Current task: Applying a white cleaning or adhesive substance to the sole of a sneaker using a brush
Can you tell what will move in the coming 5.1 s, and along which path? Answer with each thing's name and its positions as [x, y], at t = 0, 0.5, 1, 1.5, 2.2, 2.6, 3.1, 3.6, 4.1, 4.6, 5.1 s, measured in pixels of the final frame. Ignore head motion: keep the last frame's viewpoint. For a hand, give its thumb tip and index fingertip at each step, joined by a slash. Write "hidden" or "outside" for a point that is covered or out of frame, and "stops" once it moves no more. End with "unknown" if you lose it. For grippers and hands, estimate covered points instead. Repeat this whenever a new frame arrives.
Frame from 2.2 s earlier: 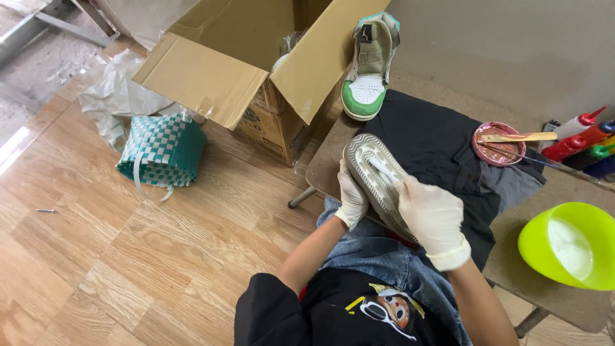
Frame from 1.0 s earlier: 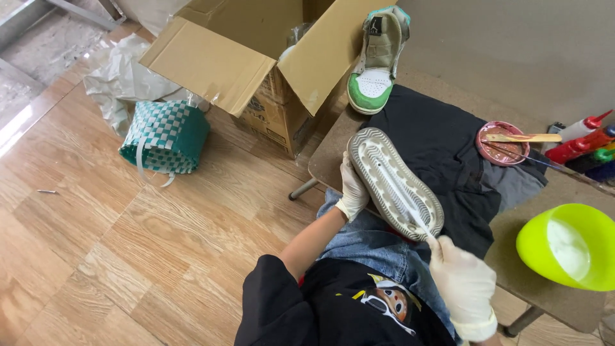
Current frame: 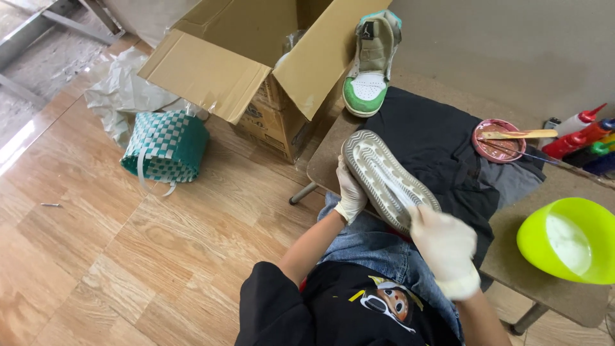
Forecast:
white toothbrush: [408, 202] [426, 229] [390, 173] [416, 211] [461, 235] [606, 245] [603, 245] [590, 258] [603, 254] [593, 257] [593, 257]
left hand: [341, 159]/[359, 154] [339, 156]/[359, 151] [343, 150]/[365, 155] [348, 147]/[365, 157] [356, 154]/[364, 145] [352, 155]/[365, 151] [348, 153]/[365, 147] [343, 152]/[364, 141] [342, 150]/[361, 144] [346, 144]/[360, 140] [343, 143]/[358, 140]
right hand: [417, 213]/[423, 218] [437, 239]/[448, 254] [398, 174]/[408, 193] [421, 210]/[431, 233] [475, 244]/[486, 256] outside outside outside outside [452, 273]/[497, 242] [475, 256]/[475, 248]

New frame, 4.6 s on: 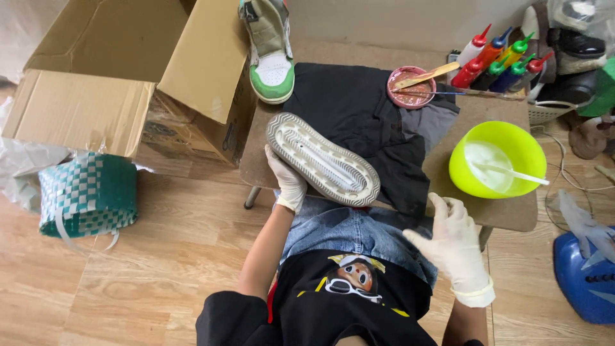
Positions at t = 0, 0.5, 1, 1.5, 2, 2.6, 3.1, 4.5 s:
sneaker with gray treaded sole: [322, 160] [324, 161] [327, 164] [317, 171] [316, 171] [318, 169] [316, 169] [318, 165]
black cloth: [368, 125] [368, 125] [363, 112] stops
left hand: [269, 143]/[284, 134] [267, 142]/[282, 134] [269, 147]/[283, 139] [266, 146]/[285, 142] [267, 145]/[287, 142] [269, 144]/[289, 143] [268, 143]/[292, 141] [268, 146]/[288, 147]
right hand: [403, 235]/[434, 193] [419, 213]/[416, 205] [355, 144]/[366, 140] [297, 148]/[296, 146] [299, 147]/[298, 149] [302, 158]/[297, 145] [303, 142]/[303, 147] [344, 163]/[331, 168]

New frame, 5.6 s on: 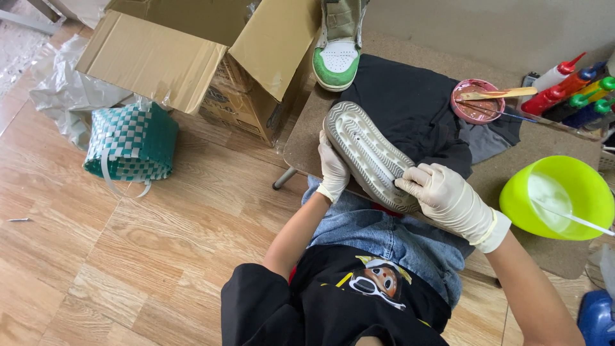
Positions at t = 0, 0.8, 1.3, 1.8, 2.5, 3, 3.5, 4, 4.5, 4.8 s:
sneaker with gray treaded sole: [371, 157] [372, 157] [374, 157] [372, 155] [373, 157] [373, 159] [374, 161] [360, 171] [355, 181] [361, 174]
black cloth: [423, 113] [424, 115] [423, 111] [417, 115] [418, 117] [417, 118] [417, 119] [406, 118] [406, 122] [415, 119]
left hand: [323, 126]/[342, 131] [324, 129]/[342, 133] [325, 124]/[343, 130] [325, 126]/[343, 127] [323, 128]/[340, 131] [323, 129]/[339, 134] [323, 131]/[339, 133] [303, 145]/[321, 144] [299, 149]/[317, 151] [310, 143]/[325, 147]
right hand: [414, 181]/[396, 180] [416, 184]/[402, 185] [418, 186]/[410, 183] [462, 155]/[462, 148] [470, 149]/[477, 140] [453, 152]/[468, 132] [467, 149]/[473, 133] [448, 127]/[488, 102] [427, 126]/[444, 106] [441, 162]/[455, 138]

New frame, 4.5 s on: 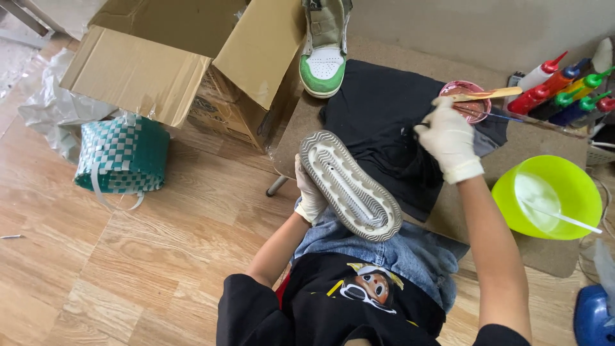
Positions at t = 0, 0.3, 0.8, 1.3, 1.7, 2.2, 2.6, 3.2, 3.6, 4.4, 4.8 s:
sneaker with gray treaded sole: [350, 185] [355, 179] [356, 178] [357, 177] [357, 179] [363, 177] stops
black cloth: [399, 125] [407, 122] [408, 123] [405, 124] [402, 124] [405, 113] [409, 113] [409, 116] [412, 119] [410, 125] [409, 130]
left hand: [292, 155]/[310, 156] [303, 149]/[318, 153] [307, 146]/[320, 150] [308, 142]/[321, 153] [307, 142]/[322, 152] [321, 135]/[337, 149] stops
right hand: [420, 128]/[435, 108] [434, 164]/[447, 140] [442, 157]/[457, 135] [442, 164]/[446, 154] [455, 164]/[456, 155] [372, 148]/[367, 137] [351, 132]/[352, 130] [363, 145]/[361, 148] [376, 169]/[373, 171] [402, 210]/[395, 208] [405, 218]/[402, 218]

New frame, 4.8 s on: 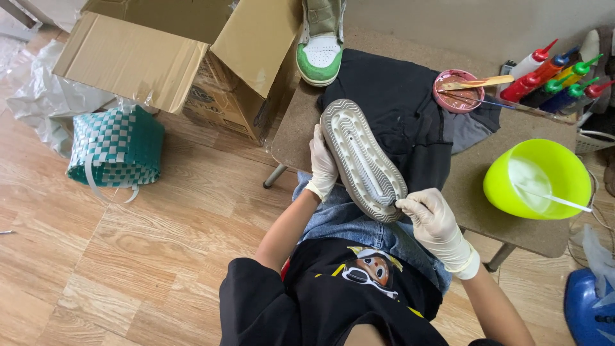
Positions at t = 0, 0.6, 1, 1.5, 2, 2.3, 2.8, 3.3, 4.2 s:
black cloth: [406, 113] [407, 103] [406, 100] [402, 100] [402, 102] [401, 103] [405, 106] [408, 110] [410, 110]
left hand: [319, 120]/[339, 136] [320, 121]/[341, 135] [321, 122]/[341, 137] [319, 122]/[338, 135] [322, 120]/[342, 130] [321, 120]/[343, 132] [325, 119]/[341, 120] [323, 115]/[347, 127] [330, 116]/[350, 127]
right hand: [402, 201]/[399, 201] [350, 141]/[351, 136] [349, 123]/[348, 120] [344, 127]/[345, 128] [345, 135]/[349, 138] [349, 147]/[353, 150] [362, 169]/[364, 172] [374, 191]/[375, 191] [403, 191]/[390, 194]

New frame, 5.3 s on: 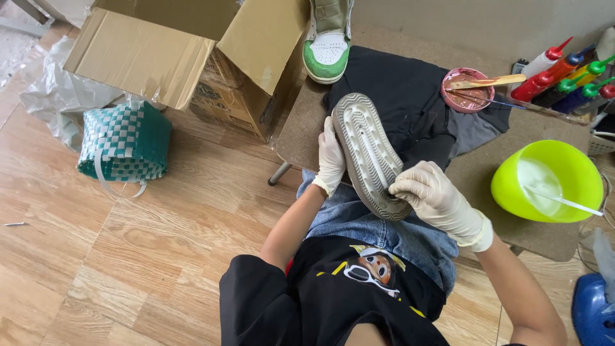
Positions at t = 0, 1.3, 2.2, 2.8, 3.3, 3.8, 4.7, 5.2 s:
sneaker with gray treaded sole: [370, 156] [367, 155] [368, 156] [368, 154] [371, 155] [369, 158] [355, 152] [356, 153]
black cloth: [414, 109] [410, 108] [408, 112] [408, 111] [407, 111] [404, 110] stops
left hand: [328, 115]/[346, 131] [330, 114]/[348, 132] [329, 115]/[345, 133] [332, 112]/[351, 132] [332, 111]/[349, 128] [321, 122]/[345, 125] [304, 118]/[324, 124] [302, 126]/[327, 123]
right hand: [394, 192]/[392, 192] [378, 176]/[376, 181] [378, 186]/[379, 188] [374, 191]/[387, 197] [388, 198]/[402, 201] [461, 117]/[462, 112] [451, 93]/[451, 98] [451, 136]/[448, 135]

